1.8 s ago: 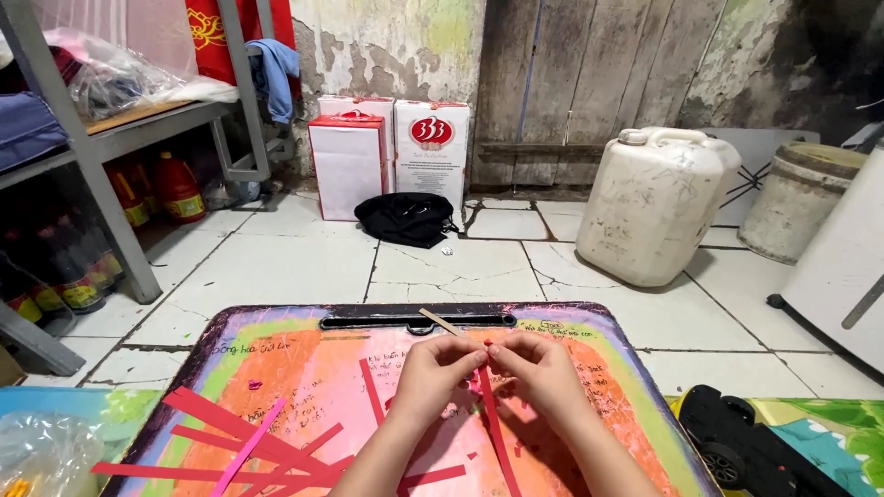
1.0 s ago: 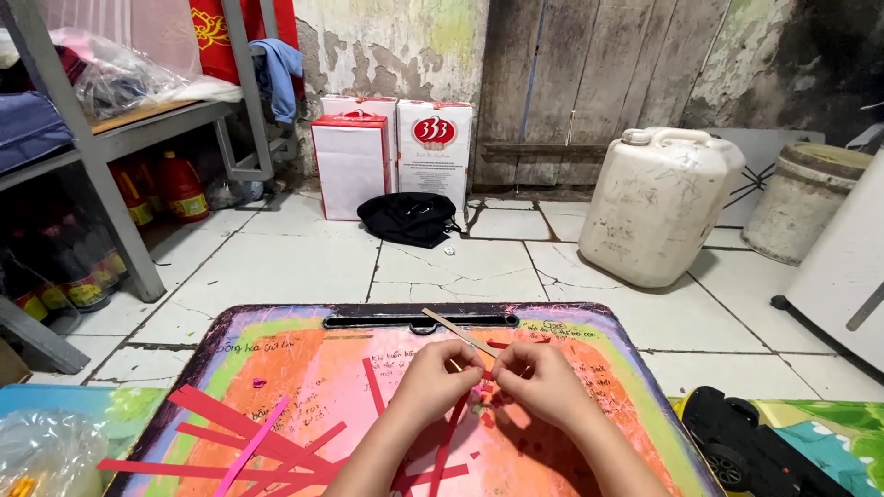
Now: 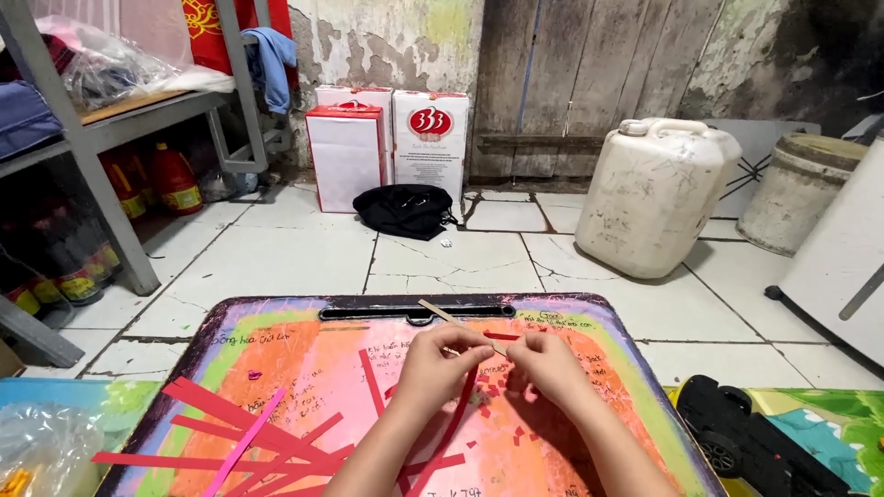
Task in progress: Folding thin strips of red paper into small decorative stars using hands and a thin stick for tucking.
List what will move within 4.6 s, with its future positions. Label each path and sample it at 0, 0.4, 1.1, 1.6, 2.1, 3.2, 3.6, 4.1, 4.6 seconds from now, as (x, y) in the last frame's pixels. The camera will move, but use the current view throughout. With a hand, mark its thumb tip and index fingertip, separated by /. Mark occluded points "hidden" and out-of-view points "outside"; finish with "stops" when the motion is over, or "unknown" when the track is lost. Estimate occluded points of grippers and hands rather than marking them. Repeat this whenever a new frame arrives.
red paper strip: (453, 421) (494, 403) (493, 402) (500, 402) (515, 385) (502, 404) (500, 402) (490, 414) (482, 415)
left hand: (487, 353)/(489, 352) (481, 353)/(488, 344) (485, 361)/(492, 358) (472, 343)/(478, 342) (476, 347)/(481, 343) (469, 340)/(453, 337) (470, 338)/(453, 338) (475, 342)/(463, 337) (466, 353)/(462, 327)
right hand: (512, 356)/(511, 368) (514, 345)/(505, 351) (503, 361)/(499, 366) (497, 363)/(482, 352) (489, 356)/(488, 345) (482, 361)/(479, 369) (494, 362)/(483, 355) (487, 356)/(483, 351) (487, 358)/(482, 356)

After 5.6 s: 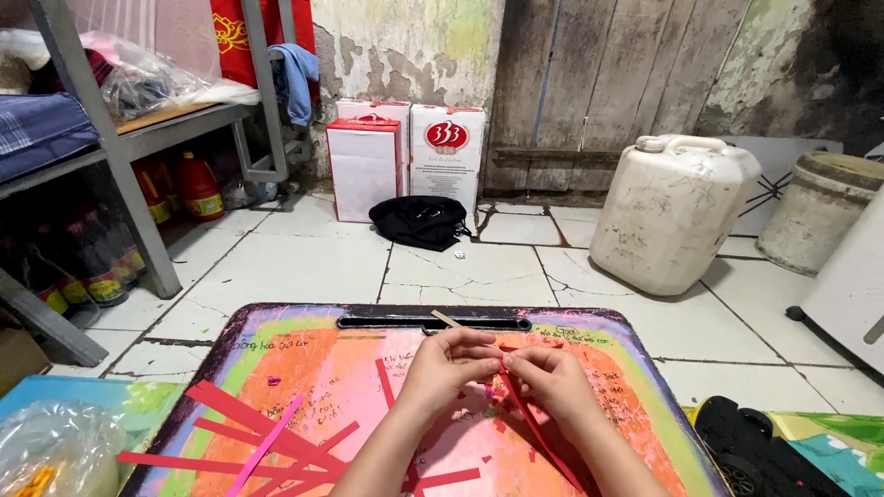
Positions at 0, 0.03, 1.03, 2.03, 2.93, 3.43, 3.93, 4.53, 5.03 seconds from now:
red paper strip: (530, 418) (531, 418) (526, 411) (544, 391) (503, 426) (507, 421) (492, 406) (525, 420) (511, 400)
right hand: (511, 361)/(503, 367) (510, 362)/(502, 368) (502, 374)/(495, 371) (498, 370)/(498, 361) (498, 379)/(492, 384) (499, 376)/(495, 366) (503, 370)/(500, 364) (509, 371)/(504, 377) (512, 375)/(502, 365)

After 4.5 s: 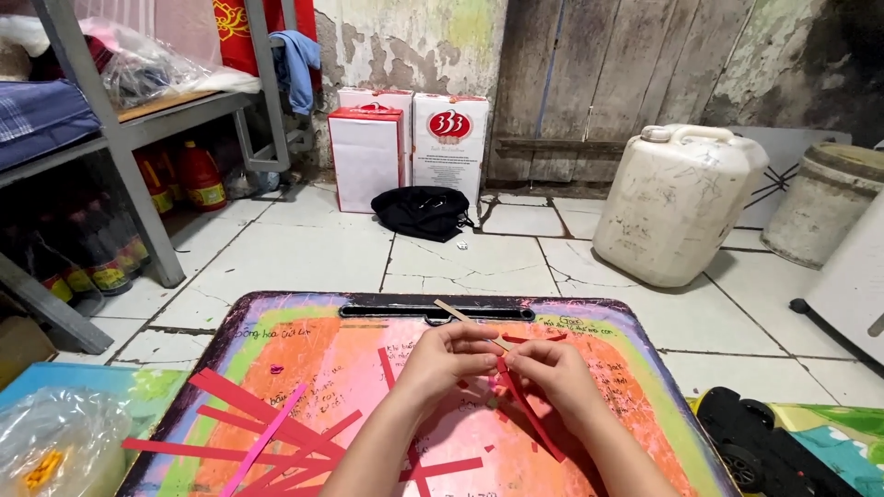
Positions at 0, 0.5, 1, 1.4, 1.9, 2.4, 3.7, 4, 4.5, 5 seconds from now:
red paper strip: (528, 409) (514, 389) (532, 385) (521, 382) (524, 404) (523, 400) (513, 392) (500, 359) (490, 396) (509, 398)
left hand: (489, 362)/(496, 337) (485, 352)/(485, 326) (487, 346)/(484, 320) (489, 353)/(491, 336) (493, 353)/(494, 341) (494, 357)/(501, 354) (496, 353)/(497, 353) (491, 349)/(501, 353) (492, 358)/(494, 345) (496, 360)/(498, 346)

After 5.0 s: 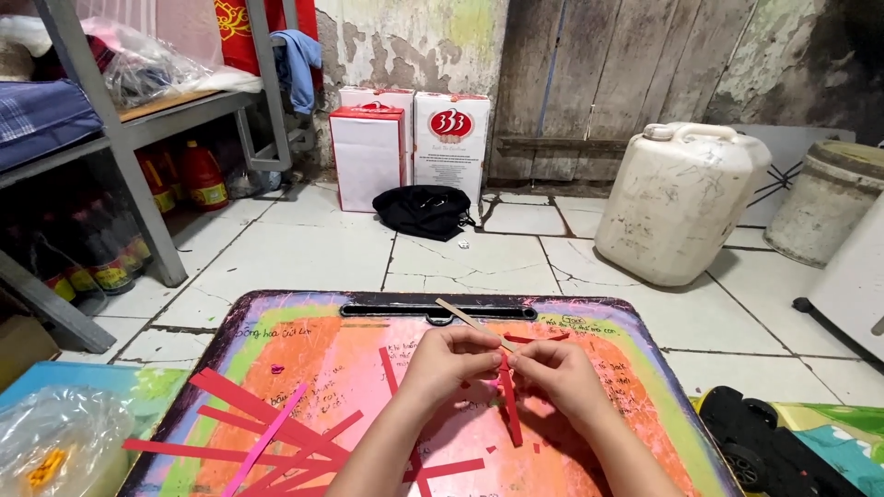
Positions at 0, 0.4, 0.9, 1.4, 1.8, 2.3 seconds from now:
red paper strip: (510, 398) (514, 393) (506, 330) (499, 384) (501, 380) (505, 353)
left hand: (496, 360)/(499, 345) (488, 352)/(492, 340) (492, 354)/(497, 341) (483, 351)/(487, 336) (486, 346)/(485, 335) (500, 346)/(501, 334)
right hand: (515, 362)/(510, 366) (515, 373)/(500, 356) (511, 361)/(510, 347) (505, 364)/(497, 356) (507, 369)/(499, 368) (516, 356)/(512, 348)

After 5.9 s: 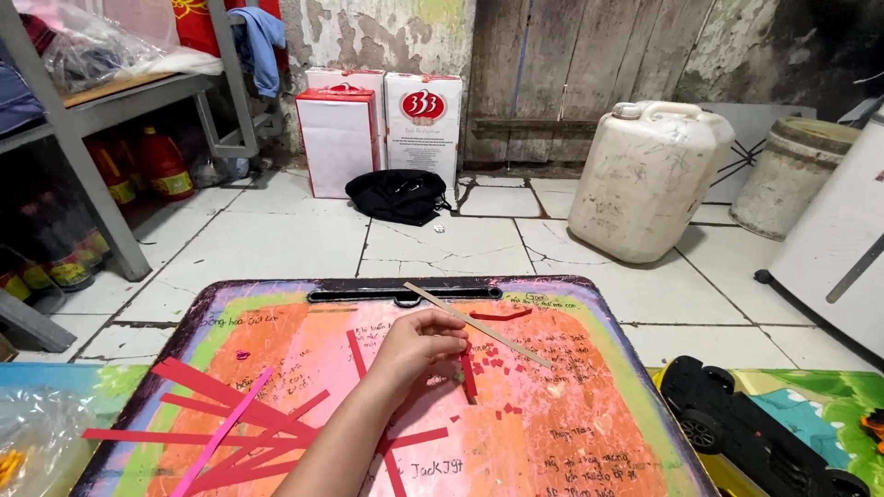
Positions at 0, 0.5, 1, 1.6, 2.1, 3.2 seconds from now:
red paper strip: (468, 369) (467, 370) (466, 367) (475, 374) (479, 363) (485, 357)

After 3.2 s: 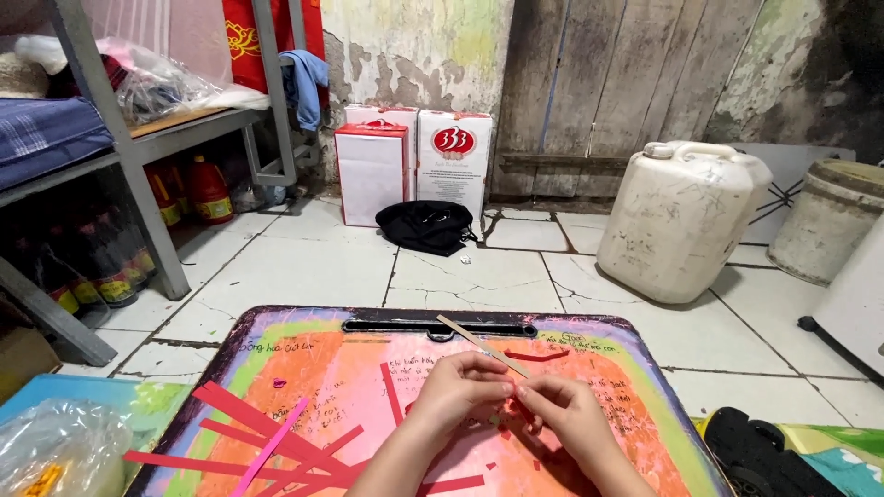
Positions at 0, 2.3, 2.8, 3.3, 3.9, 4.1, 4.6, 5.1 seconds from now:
red paper strip: (519, 403) hidden hidden (525, 455) (503, 408) (504, 396) (512, 390) (518, 388)

